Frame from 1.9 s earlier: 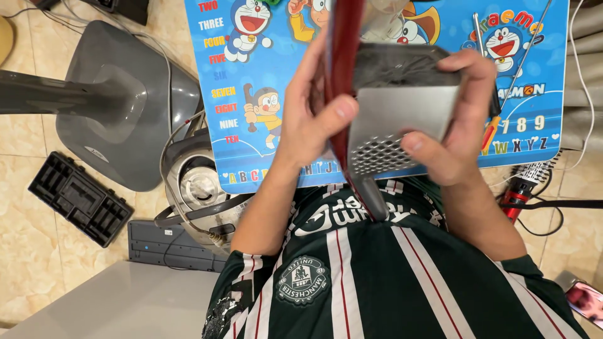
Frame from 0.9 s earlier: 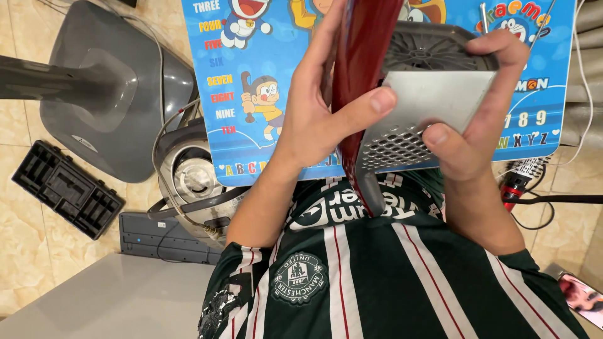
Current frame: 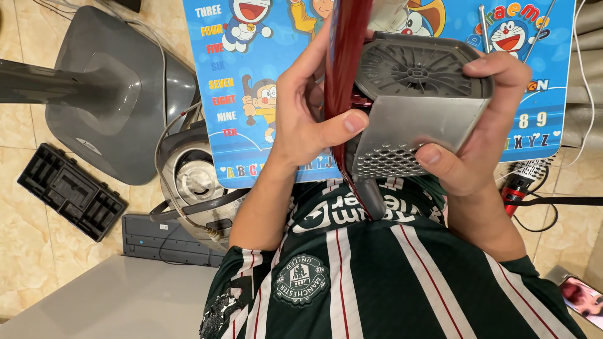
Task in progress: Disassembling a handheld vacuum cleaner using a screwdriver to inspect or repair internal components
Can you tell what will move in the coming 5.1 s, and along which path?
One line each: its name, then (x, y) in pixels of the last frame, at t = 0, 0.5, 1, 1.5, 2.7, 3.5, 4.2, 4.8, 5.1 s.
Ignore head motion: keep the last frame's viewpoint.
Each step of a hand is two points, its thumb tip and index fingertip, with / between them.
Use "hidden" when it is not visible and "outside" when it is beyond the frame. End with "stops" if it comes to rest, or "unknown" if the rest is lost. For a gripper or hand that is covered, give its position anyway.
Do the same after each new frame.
red and silver handheld vacuum body: (394, 108) (387, 107) (391, 107) (392, 105) (406, 33) (509, 121) (512, 93) (387, 100) (376, 98)
left hand: (367, 123)/(347, 16) (360, 119)/(343, 18) (367, 122)/(345, 22) (366, 139)/(344, 21) (405, 112)/outside (429, 182)/(491, 46) (346, 57)/outside (307, 31)/outside (318, 40)/(308, 4)
right hand: (422, 147)/(478, 68) (422, 138)/(463, 64) (423, 138)/(467, 63) (417, 147)/(469, 71) (377, 134)/(420, 27) (403, 151)/(429, 63) (592, 143)/(592, 65) (456, 191)/(412, 129) (458, 191)/(413, 128)

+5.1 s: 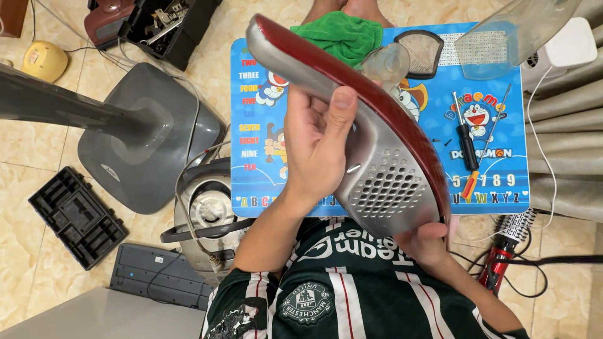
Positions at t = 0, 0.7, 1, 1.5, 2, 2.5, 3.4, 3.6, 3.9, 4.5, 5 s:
red and silver handheld vacuum body: (377, 146) (382, 145) (387, 145) (396, 167) (401, 186) (402, 192) (401, 195) (400, 192) (403, 196) stops
left hand: (343, 98)/(339, 79) (368, 93)/(369, 86) (390, 111)/(382, 76) (403, 199)/(388, 128) (407, 209)/(391, 135) (400, 216)/(393, 164) (396, 222)/(392, 171) (399, 204)/(393, 171) (395, 177)/(395, 157) (397, 176)/(393, 160) (399, 174)/(395, 158)
right hand: (444, 232)/(406, 179) (413, 215)/(433, 125) (403, 219)/(423, 135) (417, 238)/(422, 156) (438, 250)/(422, 175) (443, 256)/(429, 185) (448, 265)/(426, 186) (445, 263)/(429, 183) (436, 256)/(423, 180) (433, 258)/(429, 185) (437, 257)/(431, 187)

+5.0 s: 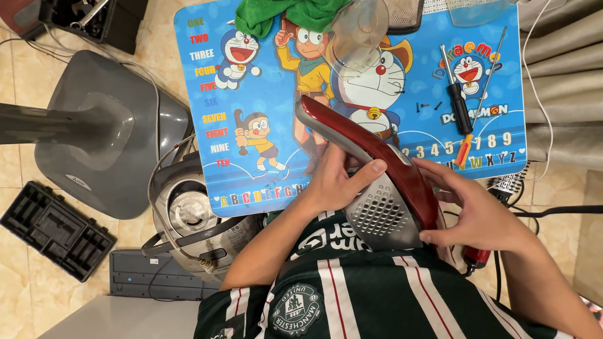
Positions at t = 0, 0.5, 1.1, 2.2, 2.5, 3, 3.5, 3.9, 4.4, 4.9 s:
long screwdriver with orange-red handle: (481, 100) (485, 117) (457, 197) (484, 220) (483, 224) (501, 248) (495, 238) (479, 229) (472, 241) (468, 232)
left hand: (379, 167)/(373, 146) (377, 160)/(368, 140) (373, 167)/(367, 139) (384, 164)/(370, 135) (381, 161)/(368, 134) (388, 166)/(369, 131) (390, 166)/(367, 132) (374, 160)/(353, 137) (372, 162)/(349, 141) (385, 171)/(358, 142)
right hand: (427, 240)/(417, 165) (472, 144)/(496, 111) (489, 218)/(478, 200) (530, 287)/(517, 244) (531, 291)/(511, 248) (551, 294)/(538, 272) (531, 293)/(514, 248) (496, 245)/(483, 233) (493, 256)/(476, 256) (491, 250)/(479, 233)

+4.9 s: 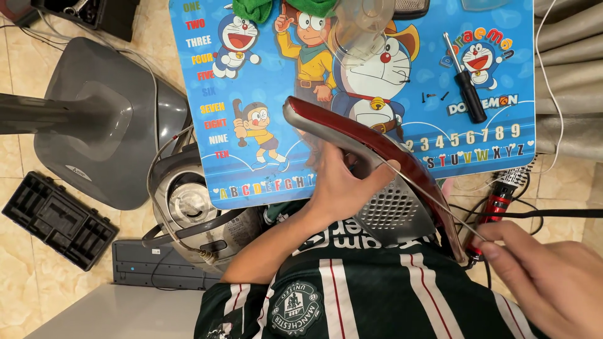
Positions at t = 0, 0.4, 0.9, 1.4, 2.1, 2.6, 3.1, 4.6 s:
long screwdriver with orange-red handle: (473, 232) (491, 222) (497, 225) (487, 230) (491, 219) (456, 217) (459, 236) (417, 220)
left hand: (389, 168)/(363, 136) (396, 170)/(369, 140) (400, 174)/(374, 132) (404, 172)/(373, 136) (390, 181)/(365, 135) (386, 175)/(359, 128) (387, 177)/(357, 131) (403, 172)/(329, 111)
right hand: (496, 251)/(484, 233) (527, 258)/(513, 230) (535, 270)/(536, 252) (514, 218)/(508, 194) (511, 237)/(502, 221) (468, 232)/(466, 239) (493, 306)/(475, 275) (427, 316)/(472, 309)

